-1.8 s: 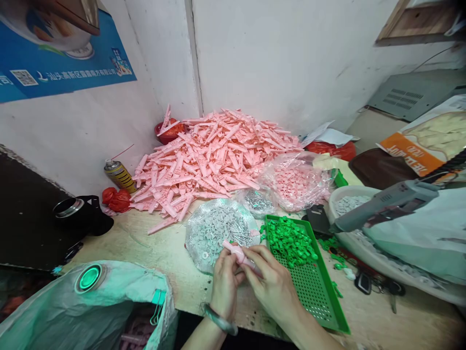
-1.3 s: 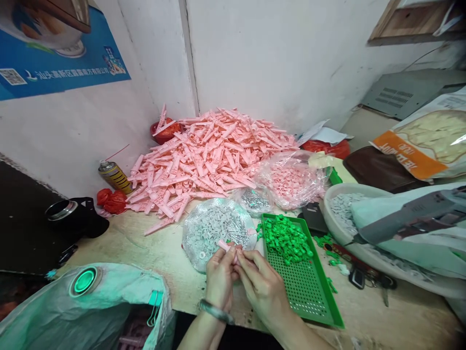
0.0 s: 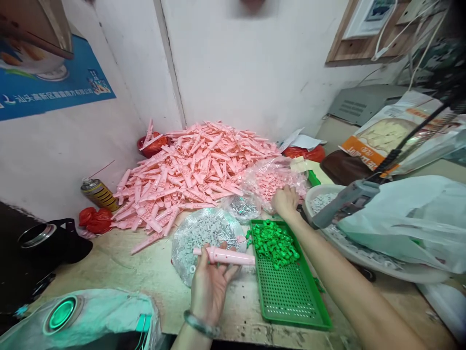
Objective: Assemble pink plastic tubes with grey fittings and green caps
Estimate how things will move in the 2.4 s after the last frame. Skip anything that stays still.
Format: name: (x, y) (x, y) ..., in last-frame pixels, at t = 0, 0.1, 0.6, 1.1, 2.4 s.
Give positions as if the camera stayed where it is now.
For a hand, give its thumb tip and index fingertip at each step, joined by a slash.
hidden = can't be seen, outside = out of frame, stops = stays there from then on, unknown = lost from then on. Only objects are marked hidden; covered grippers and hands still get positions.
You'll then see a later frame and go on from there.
pink plastic tube: (226, 257) (225, 258) (220, 251) (234, 273) (230, 264)
left hand: (210, 246)/(210, 246) (216, 248)/(211, 247) (216, 244)/(206, 244) (227, 256)/(222, 247) (234, 263)/(233, 257)
right hand: (273, 194)/(270, 194) (271, 192)/(272, 193) (249, 242)/(247, 240) (255, 246)/(254, 248) (241, 272)/(243, 282)

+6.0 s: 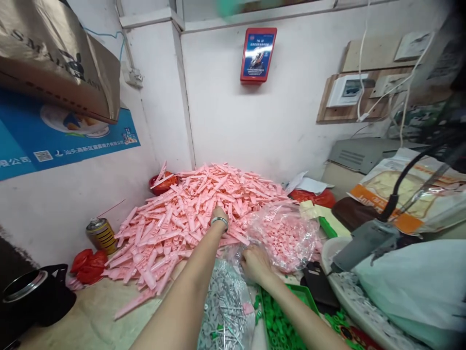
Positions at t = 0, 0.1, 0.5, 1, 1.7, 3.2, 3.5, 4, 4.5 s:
pink plastic tube: hidden hidden (223, 312) outside outside outside outside outside outside
left hand: (232, 206)/(226, 204) (230, 209)/(226, 209) (222, 284)/(234, 302) (231, 338)/(243, 345) (221, 346)/outside (196, 342)/outside (205, 340)/outside (208, 345)/outside outside/(228, 346)
right hand: (247, 260)/(244, 262) (247, 262)/(244, 263) (249, 266)/(243, 268) outside outside (209, 329)/(206, 337) outside (234, 307)/(228, 308) (228, 345)/outside

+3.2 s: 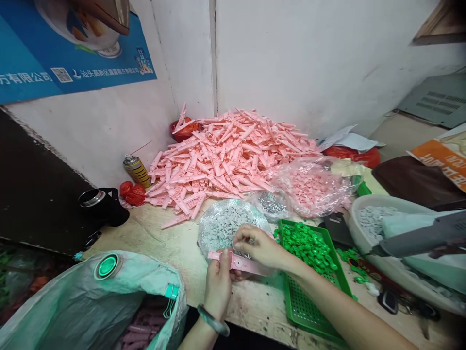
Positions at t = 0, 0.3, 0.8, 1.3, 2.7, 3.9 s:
pink plastic tube: (239, 262) (237, 260) (250, 281) (253, 285) (255, 262) (246, 253)
left hand: (229, 247)/(235, 258) (236, 248)/(244, 259) (239, 250)/(243, 257) (259, 269)/(253, 253) (248, 245)/(242, 242) (254, 247)/(251, 247)
right hand: (237, 243)/(234, 247) (245, 261)/(244, 267) (255, 232)/(249, 233) (255, 252)/(252, 255) (265, 260)/(255, 250) (260, 269)/(247, 250)

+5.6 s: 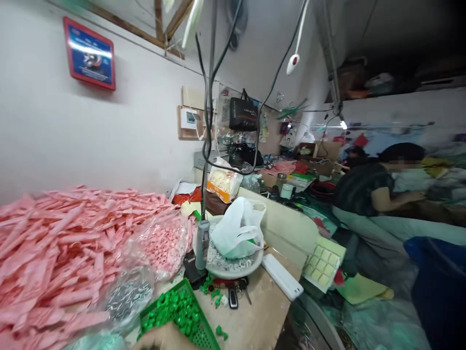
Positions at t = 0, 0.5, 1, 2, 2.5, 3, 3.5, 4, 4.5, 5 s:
grey electric screwdriver: (202, 245) (202, 245) (202, 245) (202, 245) (202, 245) (202, 245) (202, 245) (202, 245) (206, 293) outside

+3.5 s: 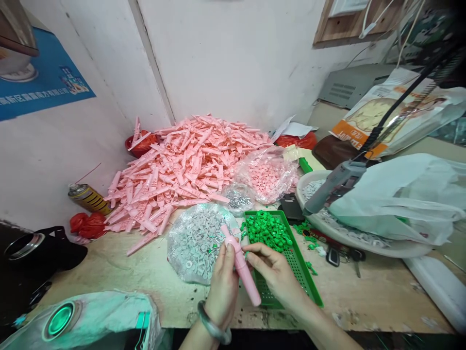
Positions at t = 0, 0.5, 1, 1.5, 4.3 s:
pink plastic tube: (241, 264) (247, 283) (247, 282) (244, 283) hidden
green plastic cap: (242, 269) (251, 293) (259, 279) hidden hidden
grey electric screwdriver: (333, 187) (333, 187) (326, 227) (317, 274) (320, 200)
left hand: (230, 242)/(238, 239) (266, 289)/(255, 276) (256, 259)/(252, 264) (242, 255)/(248, 263) (175, 242)/(177, 241)
right hand: (247, 254)/(240, 252) (341, 207)/(345, 188) unknown

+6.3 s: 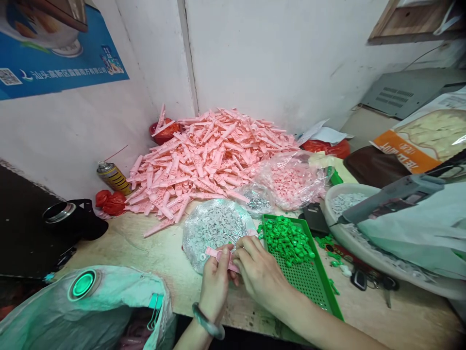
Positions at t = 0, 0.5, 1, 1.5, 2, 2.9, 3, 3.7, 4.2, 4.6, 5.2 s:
pink plastic tube shell: (227, 259) (224, 260) (220, 262) (229, 260) (236, 269) (227, 259) (226, 259) (237, 280) (243, 281) (246, 277) (241, 256)
left hand: (230, 247)/(236, 247) (229, 249)/(235, 252) (225, 249)/(230, 253) (221, 246)/(226, 246) (229, 251)/(233, 254) (231, 249)/(235, 250) (229, 248)/(232, 249) (235, 265)/(230, 248) (248, 265)/(246, 246) (242, 255)/(236, 250) (241, 247)/(238, 243)
right hand: (239, 259)/(233, 264) (234, 262)/(228, 269) (231, 259)/(228, 266) (236, 242)/(233, 247) (236, 246)/(235, 243) (241, 268)/(230, 270) (240, 277)/(226, 271) (249, 241)/(243, 242) (238, 257)/(238, 259) (233, 199)/(230, 189) (246, 253)/(239, 240)

